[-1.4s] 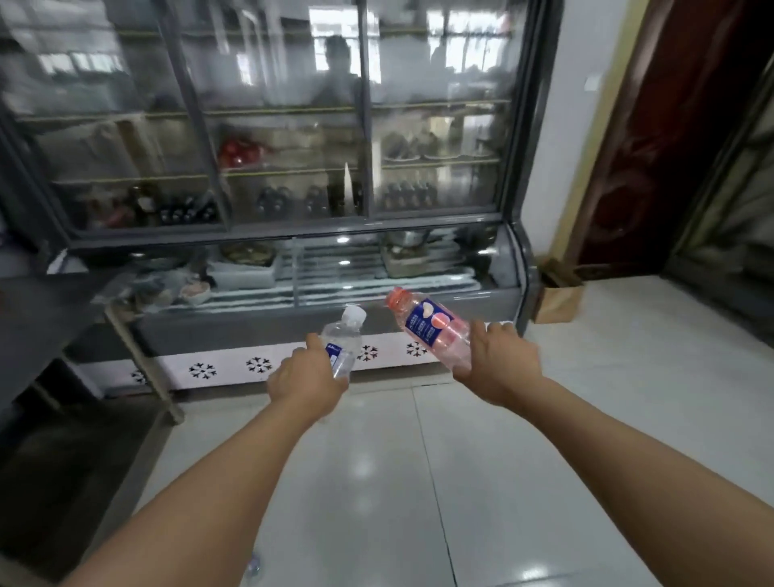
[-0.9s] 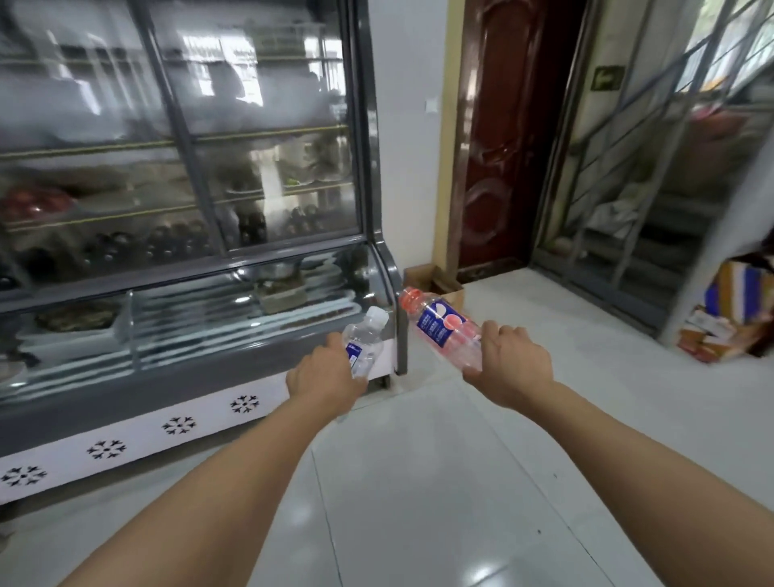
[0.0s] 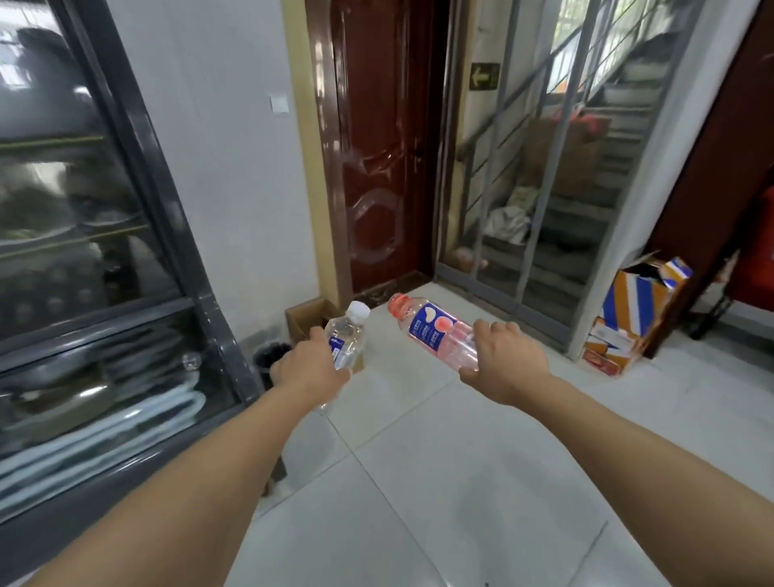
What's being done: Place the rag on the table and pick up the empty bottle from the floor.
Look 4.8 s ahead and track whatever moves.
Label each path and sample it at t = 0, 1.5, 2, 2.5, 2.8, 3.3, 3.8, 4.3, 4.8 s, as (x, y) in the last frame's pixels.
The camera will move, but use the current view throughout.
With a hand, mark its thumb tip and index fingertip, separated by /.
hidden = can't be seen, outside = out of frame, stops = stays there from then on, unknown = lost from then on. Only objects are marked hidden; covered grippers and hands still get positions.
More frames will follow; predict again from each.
clear bottle with white cap and dark blue label: (339, 349) (345, 233) (322, 250) (314, 268) (330, 282) (334, 317) (335, 347) (331, 348) (338, 309)
pink drink bottle with orange-red cap and blue label: (437, 330) (379, 196) (340, 211) (311, 236) (313, 255) (317, 291) (319, 326) (319, 328) (329, 324)
left hand: (348, 363)/(323, 340) (357, 220)/(345, 219) (332, 237)/(318, 240) (318, 253)/(309, 262) (329, 263)/(325, 273) (330, 297)/(327, 308) (330, 329)/(331, 340) (327, 332)/(328, 340) (317, 304)/(312, 310)
right hand: (458, 363)/(476, 325) (388, 205)/(387, 196) (350, 215)/(345, 209) (321, 237)/(311, 233) (322, 251)/(312, 251) (325, 287)/(316, 287) (327, 321)/(317, 322) (324, 322)/(319, 323) (323, 295)/(312, 300)

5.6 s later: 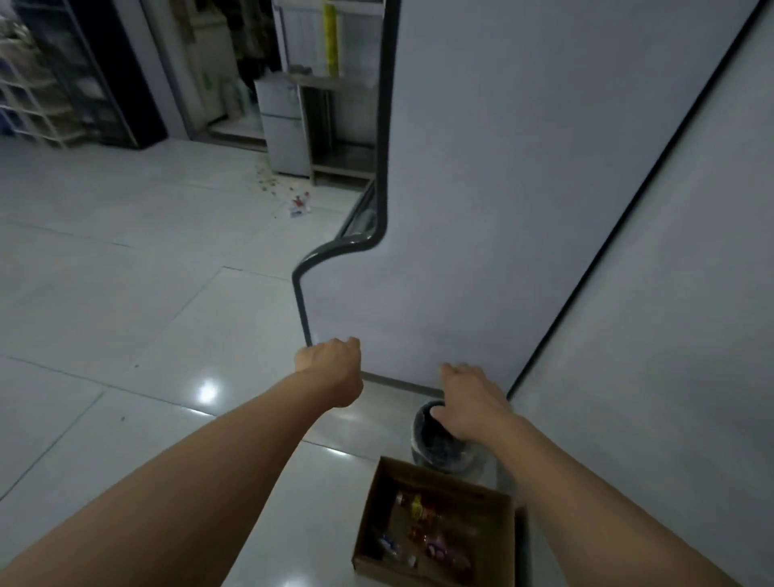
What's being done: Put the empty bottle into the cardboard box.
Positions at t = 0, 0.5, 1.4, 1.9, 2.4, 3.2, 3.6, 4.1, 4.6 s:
left hand: (356, 367)/(351, 344) (118, 295)/(114, 270) (9, 139)/(1, 127) (92, 98)/(89, 92) (166, 78)/(166, 74) (232, 85)/(233, 85) (258, 105)/(260, 106) (281, 155)/(281, 156) (295, 198)/(294, 196)
right hand: (438, 398)/(439, 366) (224, 298)/(242, 260) (97, 140)/(113, 120) (159, 106)/(171, 92) (211, 83)/(221, 75) (258, 87)/(268, 86) (277, 111)/(286, 112) (290, 161)/(297, 165) (294, 204)/(304, 206)

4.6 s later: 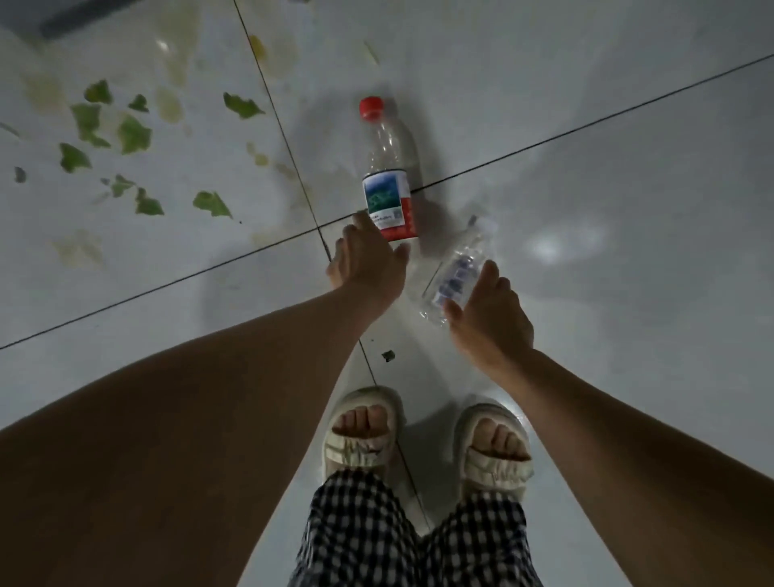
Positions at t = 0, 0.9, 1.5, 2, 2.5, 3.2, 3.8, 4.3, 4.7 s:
water bottle with red cap and green, white and red label: (387, 188) (384, 157) hidden hidden hidden hidden hidden hidden hidden
small clear bottle with white cap and pale label: (456, 276) (489, 257) hidden hidden hidden hidden hidden hidden hidden
left hand: (404, 240)/(367, 217) (400, 209)/(354, 197) unknown
right hand: (444, 294)/(488, 260) (471, 281)/(509, 256) unknown

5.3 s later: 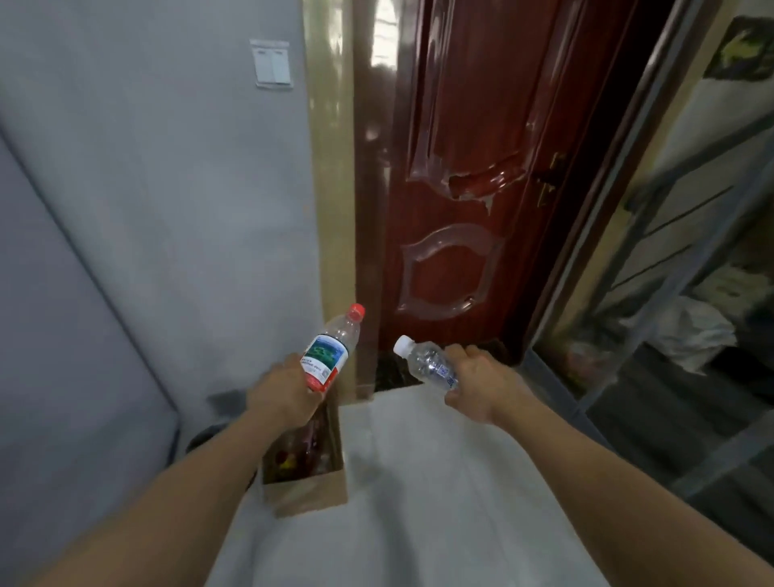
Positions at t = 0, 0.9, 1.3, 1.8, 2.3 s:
water bottle with red cap and green, white and red label: (328, 355) (273, 348) (279, 373) (300, 409) (306, 451)
small clear bottle with white cap and pale label: (432, 366) (324, 311) (305, 330) (306, 379) (313, 428)
left hand: (322, 387)/(298, 364) (286, 361)/(257, 364) (298, 373)/(275, 391) (316, 404)/(303, 424) (320, 448)/(306, 465)
right hand: (447, 389)/(448, 353) (336, 313)/(327, 301) (318, 329)/(303, 322) (315, 379)/(308, 374) (315, 427)/(311, 423)

